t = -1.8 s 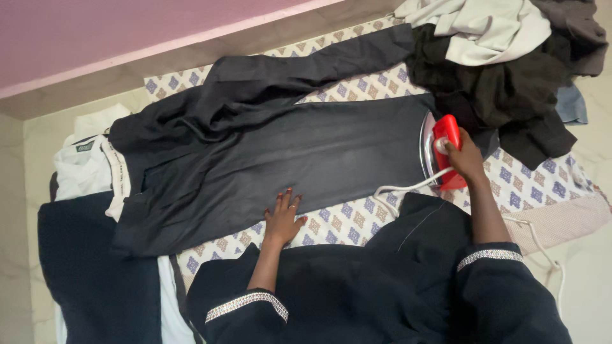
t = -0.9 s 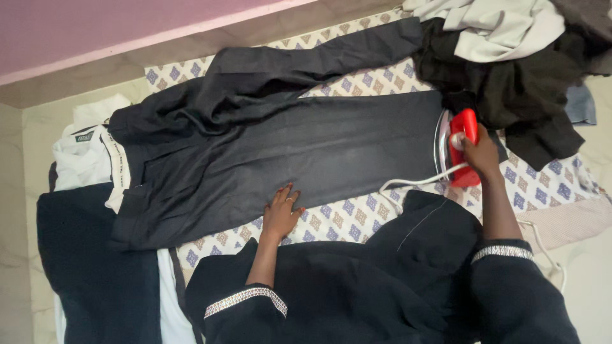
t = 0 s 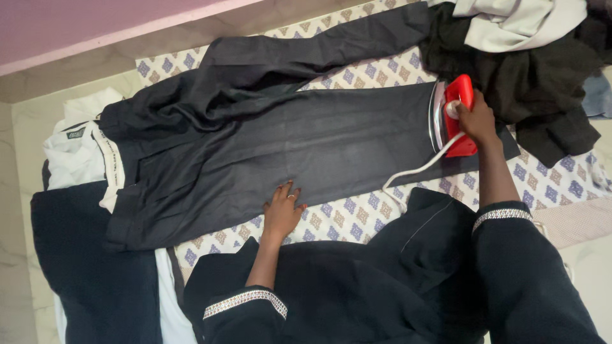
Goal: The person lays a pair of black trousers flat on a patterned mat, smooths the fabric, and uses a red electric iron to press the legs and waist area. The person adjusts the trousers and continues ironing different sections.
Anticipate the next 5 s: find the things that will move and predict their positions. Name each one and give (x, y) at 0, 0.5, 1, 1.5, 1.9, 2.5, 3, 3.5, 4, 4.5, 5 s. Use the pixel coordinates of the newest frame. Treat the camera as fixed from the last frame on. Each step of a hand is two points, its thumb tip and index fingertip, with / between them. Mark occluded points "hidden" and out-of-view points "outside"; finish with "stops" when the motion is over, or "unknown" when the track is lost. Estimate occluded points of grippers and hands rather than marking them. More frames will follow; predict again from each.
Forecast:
red electric iron: (455, 117) (417, 144) (405, 117) (361, 163) (285, 168) (248, 181) (222, 191) (231, 183) (272, 181) (216, 198) (200, 200)
left hand: (306, 206)/(298, 190) (306, 207)/(299, 188) (306, 206)/(299, 189) (312, 212)/(297, 190) (320, 219)/(302, 196) (323, 204)/(314, 197) (326, 214)/(317, 199) (299, 203)/(290, 204) (130, 203)/(113, 201) (118, 201)/(108, 200) (122, 204)/(114, 200)
right hand: (460, 104)/(472, 89) (420, 133)/(430, 121) (407, 107)/(419, 94) (362, 156)/(371, 137) (293, 169)/(279, 153) (254, 184)/(240, 170) (223, 198)/(215, 186) (225, 186)/(234, 167) (265, 181)/(272, 162) (214, 200)/(218, 181) (193, 205)/(201, 185)

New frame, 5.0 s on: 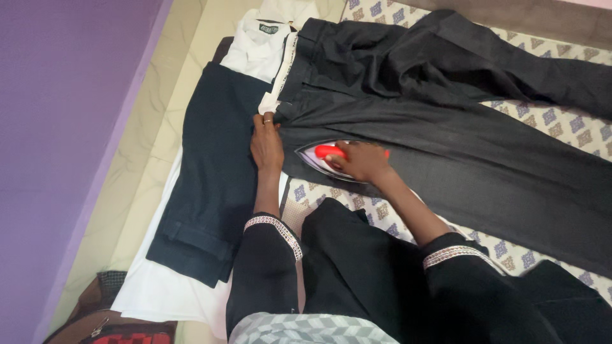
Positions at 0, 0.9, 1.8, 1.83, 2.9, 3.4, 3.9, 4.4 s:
red electric iron: (335, 159) (407, 165) (394, 156) (397, 157) (466, 150) (369, 125) (407, 139) (459, 158)
left hand: (275, 123)/(272, 116) (272, 121)/(271, 112) (315, 128)/(320, 125) (325, 137)/(330, 132) (323, 103)/(311, 91) (296, 84)/(286, 77) (310, 102)/(278, 86) (301, 104)/(285, 81)
right hand: (330, 160)/(340, 145) (412, 156)/(421, 145) (391, 150)/(402, 141) (394, 151)/(406, 142) (477, 145)/(484, 136) (366, 121)/(377, 112) (401, 134)/(417, 118) (461, 146)/(473, 134)

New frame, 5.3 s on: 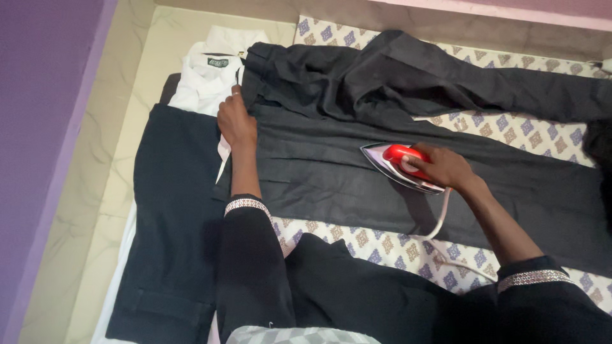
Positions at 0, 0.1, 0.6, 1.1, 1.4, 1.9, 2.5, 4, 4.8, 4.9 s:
red electric iron: (404, 165) (394, 160) (330, 138) (451, 165) (472, 171) (452, 177) (403, 147) (400, 196) (478, 197) (470, 196)
left hand: (242, 116)/(235, 90) (243, 115)/(238, 87) (288, 124)/(275, 101) (305, 137)/(290, 115) (332, 127)/(336, 116) (385, 136)/(366, 104) (337, 139)/(351, 112) (355, 203)/(348, 149) stops
right hand: (405, 158)/(413, 151) (399, 153)/(403, 142) (309, 136)/(321, 125) (451, 150)/(458, 144) (476, 158)/(481, 152) (456, 174)/(462, 164) (396, 135)/(405, 129) (393, 188)/(404, 177) (485, 181)/(495, 177) (476, 180)/(486, 175)

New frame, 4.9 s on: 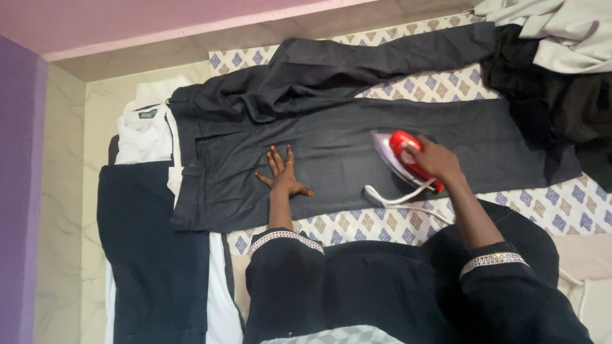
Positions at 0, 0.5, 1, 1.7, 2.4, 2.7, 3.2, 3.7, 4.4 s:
red electric iron: (406, 160) (338, 163) (407, 138) (432, 177) (438, 162) (441, 143) (477, 171) (483, 143) (515, 161)
left hand: (314, 197)/(288, 147) (312, 198)/(285, 146) (316, 191)/(284, 147) (314, 179)/(279, 151) (333, 182)/(318, 160) stops
right hand: (404, 144)/(415, 136) (338, 154)/(340, 142) (416, 129)/(423, 121) (436, 170)/(439, 164) (442, 150)/(445, 148) (446, 130)/(450, 134) (483, 156)/(488, 159) (491, 128)/(498, 129) (522, 144)/(528, 150)

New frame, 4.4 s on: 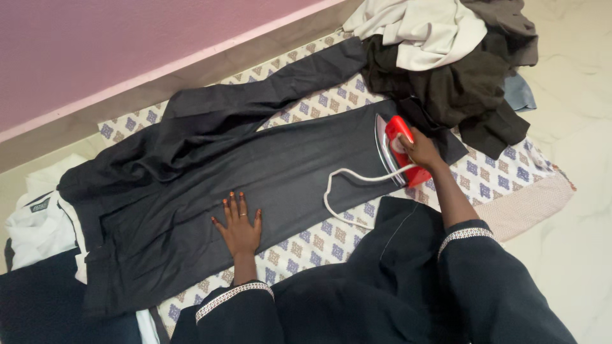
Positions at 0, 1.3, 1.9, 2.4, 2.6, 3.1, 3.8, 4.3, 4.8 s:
red electric iron: (401, 150) (416, 139) (413, 137) (444, 169) (460, 178) (490, 190) (501, 195) (494, 191) (493, 189)
left hand: (259, 211)/(240, 193) (258, 209)/(240, 192) (258, 210)/(240, 192) (250, 214)/(224, 201) (223, 229)/(175, 236) (190, 252)/(181, 290) (170, 270)/(161, 293) (281, 202)/(254, 188) (348, 233)/(346, 225)
right hand: (399, 135)/(407, 139) (417, 120)/(424, 128) (413, 119)/(420, 125) (444, 149)/(449, 143) (462, 159)/(466, 161) (495, 169)/(497, 178) (509, 173)/(507, 185) (498, 173)/(500, 180) (493, 169)/(499, 177)

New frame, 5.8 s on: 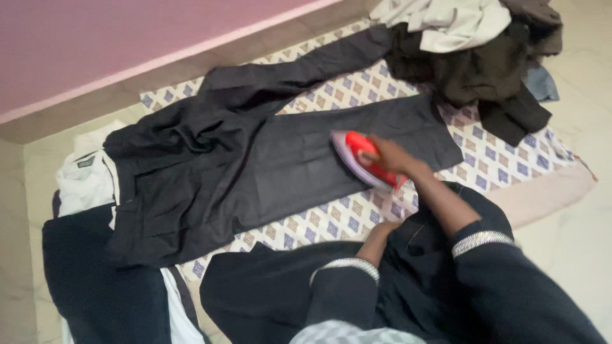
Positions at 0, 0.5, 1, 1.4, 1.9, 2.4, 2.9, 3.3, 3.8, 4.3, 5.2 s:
red electric iron: (365, 161) (346, 175) (349, 153) (360, 153) (369, 150) (387, 151) (394, 137) (410, 145) (418, 134) (430, 140) (455, 147)
left hand: (383, 233)/(385, 229) (300, 176)/(283, 164) stops
right hand: (359, 155)/(365, 136) (339, 166)/(349, 157) (343, 139)/(354, 136) (354, 137)/(367, 135) (366, 136)/(378, 134) (384, 135)/(397, 132) (391, 122)/(403, 118) (408, 128)/(422, 122) (418, 117)/(431, 115) (432, 121)/(445, 120) (456, 129)/(467, 124)

